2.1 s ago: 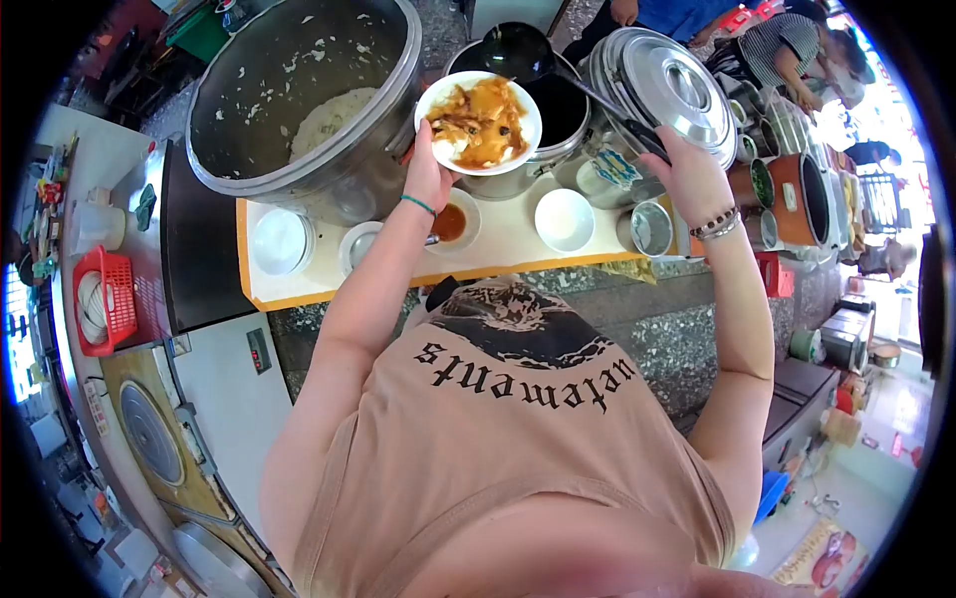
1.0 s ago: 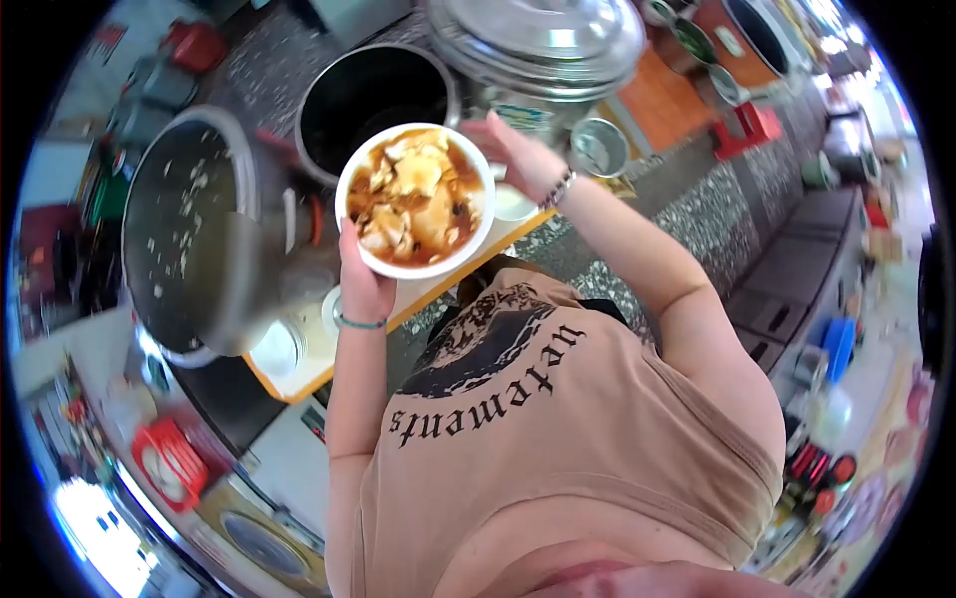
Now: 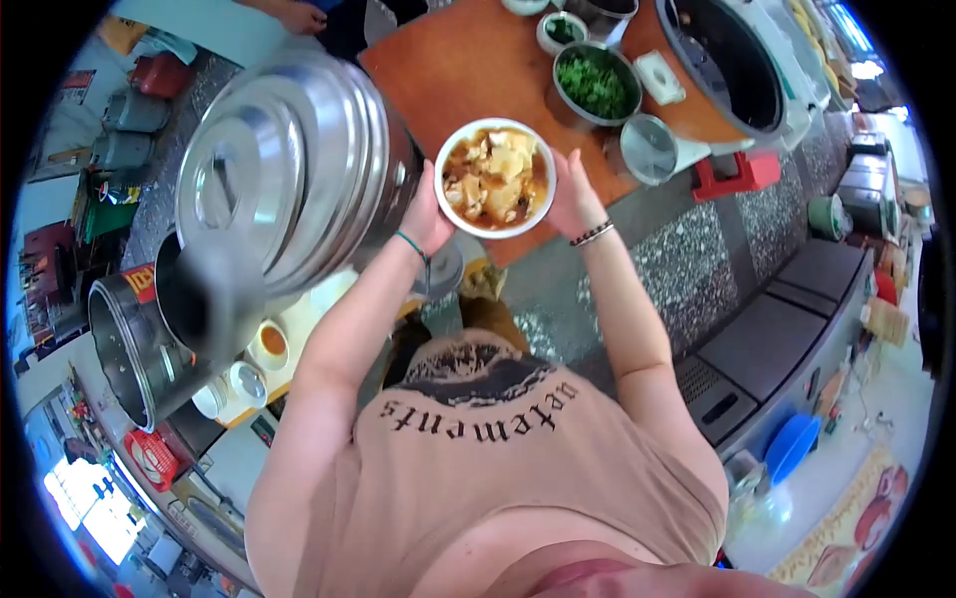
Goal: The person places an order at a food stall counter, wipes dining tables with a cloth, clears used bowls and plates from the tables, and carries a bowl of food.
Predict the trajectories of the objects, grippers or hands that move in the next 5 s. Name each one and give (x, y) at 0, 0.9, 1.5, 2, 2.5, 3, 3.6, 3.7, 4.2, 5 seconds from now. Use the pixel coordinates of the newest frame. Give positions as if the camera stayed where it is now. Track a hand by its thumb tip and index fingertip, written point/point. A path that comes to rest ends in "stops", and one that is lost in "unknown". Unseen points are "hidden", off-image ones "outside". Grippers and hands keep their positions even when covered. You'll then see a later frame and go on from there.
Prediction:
white bowl of tofu pudding with sauce: (494, 178) (490, 59) stops
small steel pot lid: (236, 187) (242, 213) (185, 310) (183, 288) (186, 298) stops
left hand: (429, 162)/(469, 161) (205, 226)/(174, 204) (168, 350)/(150, 334) (162, 315)/(154, 298) (214, 368)/(177, 366) (611, 355)/(590, 331) (682, 262)/(668, 218) (697, 262)/(687, 222) (837, 280)/(845, 255) (831, 238)/(834, 216)
right hand: (578, 148)/(530, 145) (528, 235)/(530, 193) (338, 405)/(338, 361) (264, 413)/(246, 375) (483, 440)/(504, 399) (715, 342)/(719, 345) (729, 289)/(737, 296) (741, 290)/(747, 294) (817, 296)/(814, 280) (841, 281)/(829, 258)

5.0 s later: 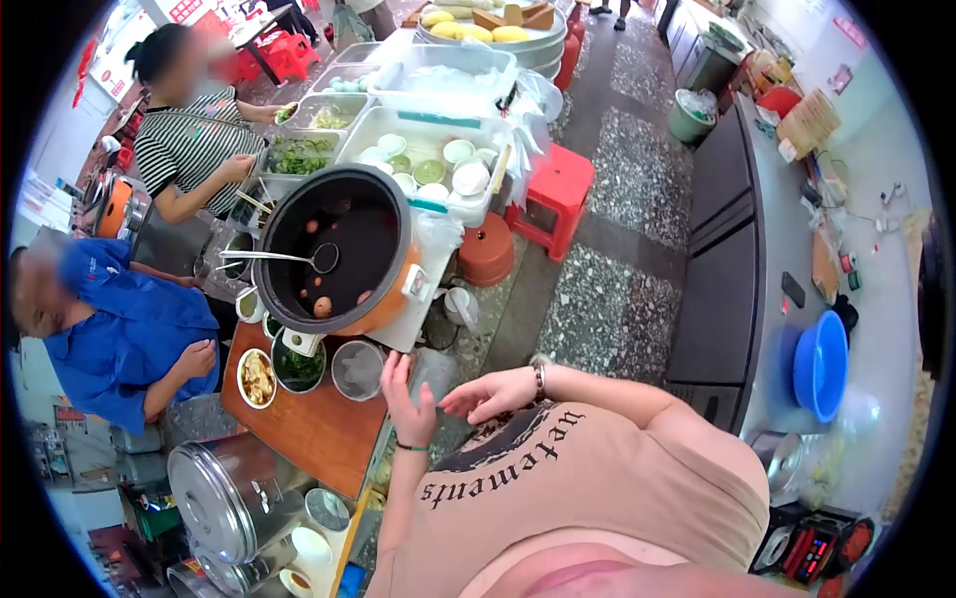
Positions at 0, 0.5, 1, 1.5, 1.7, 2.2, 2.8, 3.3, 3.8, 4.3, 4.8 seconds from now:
white plate with a pancake: hidden hidden hidden outside outside outside outside outside outside (425, 28) (430, 30)
left hand: (423, 386)/(406, 359) (652, 226)/(647, 212) (691, 98)/(687, 93) (658, 14)/(655, 10) outside outside outside outside outside outside outside
right hand: (473, 421)/(443, 406) (689, 229)/(672, 219) (712, 107)/(704, 104) (692, 39)/(690, 40) outside outside outside outside outside (440, 18)/(439, 21) outside

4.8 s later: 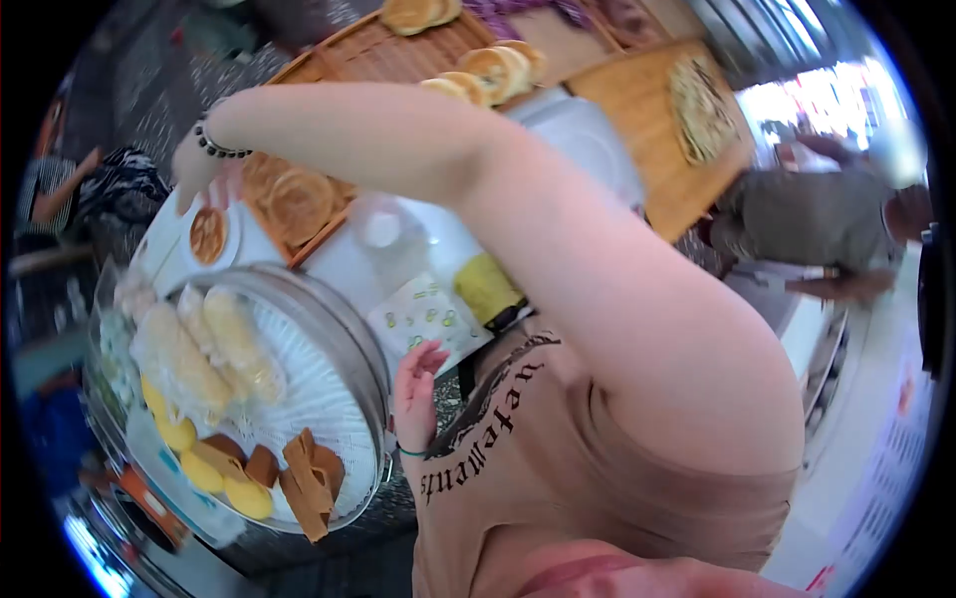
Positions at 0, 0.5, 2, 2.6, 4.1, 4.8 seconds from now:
left hand: (431, 377)/(428, 345) (711, 264)/(707, 242) (676, 447)/(662, 439) (631, 509)/(609, 512) outside outside
right hand: (181, 212)/(200, 208) (751, 207)/(732, 198) (695, 371)/(676, 359) (643, 455)/(623, 450) outside outside/(214, 590)

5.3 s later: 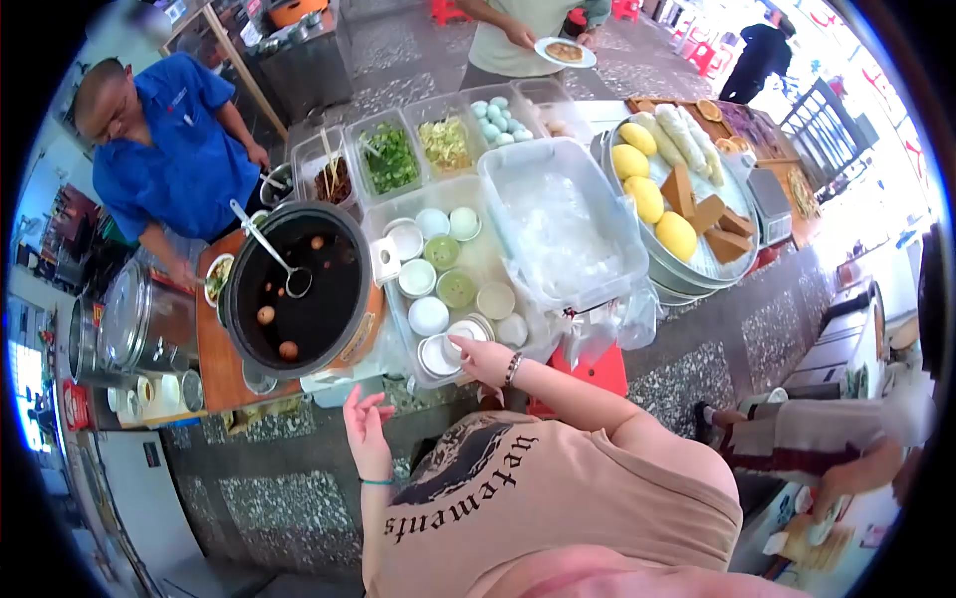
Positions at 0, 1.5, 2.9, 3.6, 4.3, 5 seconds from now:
left hand: (374, 407)/(362, 385) (308, 407)/(312, 385) (798, 382)/(797, 379) (826, 302)/(821, 294) (906, 294)/(904, 287) (906, 272)/(909, 267)
right hand: (468, 363)/(453, 336) (367, 181)/(358, 177) (802, 394)/(798, 400) (846, 284)/(843, 279) (839, 257)/(839, 246) (837, 285)/(836, 270)

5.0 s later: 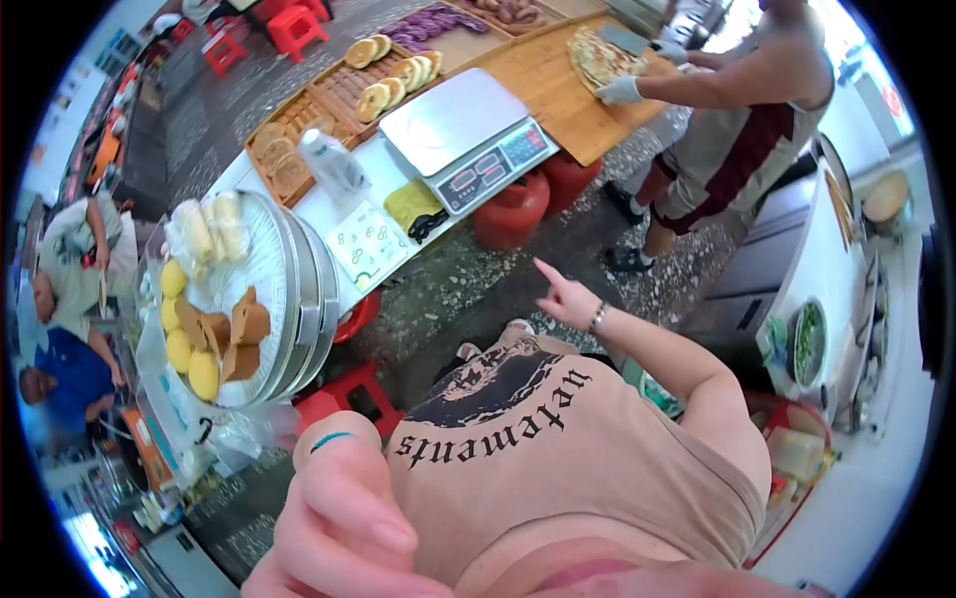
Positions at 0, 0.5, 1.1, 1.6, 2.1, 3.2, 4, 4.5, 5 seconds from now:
left hand: outside (490, 362)/(462, 299) (474, 485)/(464, 481) (424, 572)/(422, 569) (368, 535)/(363, 527) outside outside (146, 554)/(137, 550) (144, 560)/(135, 553)
right hand: (545, 306)/(541, 260) (534, 308)/(524, 279) (491, 395)/(479, 374) (370, 538)/(354, 526) (360, 483)/(355, 467) outside (204, 523)/(207, 521) (153, 554)/(150, 548) (136, 552)/(141, 555)

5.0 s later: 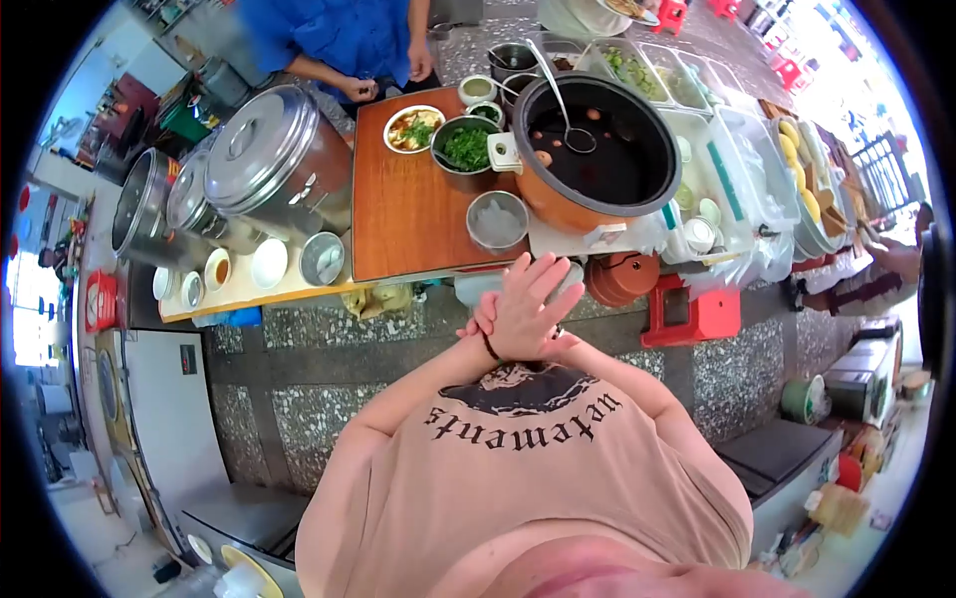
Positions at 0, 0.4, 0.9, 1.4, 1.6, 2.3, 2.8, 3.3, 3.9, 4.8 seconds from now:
left hand: (577, 338)/(580, 285) (592, 337)/(583, 277) (536, 313)/(522, 263) (578, 327)/(557, 268) (590, 309)/(561, 251) (617, 295)/(586, 241) (605, 306)/(572, 249) (605, 307)/(570, 250) (602, 309)/(565, 253) (600, 304)/(578, 264)
right hand: (525, 288)/(491, 319) (551, 294)/(515, 321) (588, 305)/(551, 260) (552, 343)/(543, 268) (572, 326)/(567, 255) (601, 324)/(606, 249) (581, 327)/(587, 255) (582, 325)/(585, 256) (580, 331)/(569, 270) (575, 331)/(565, 273)

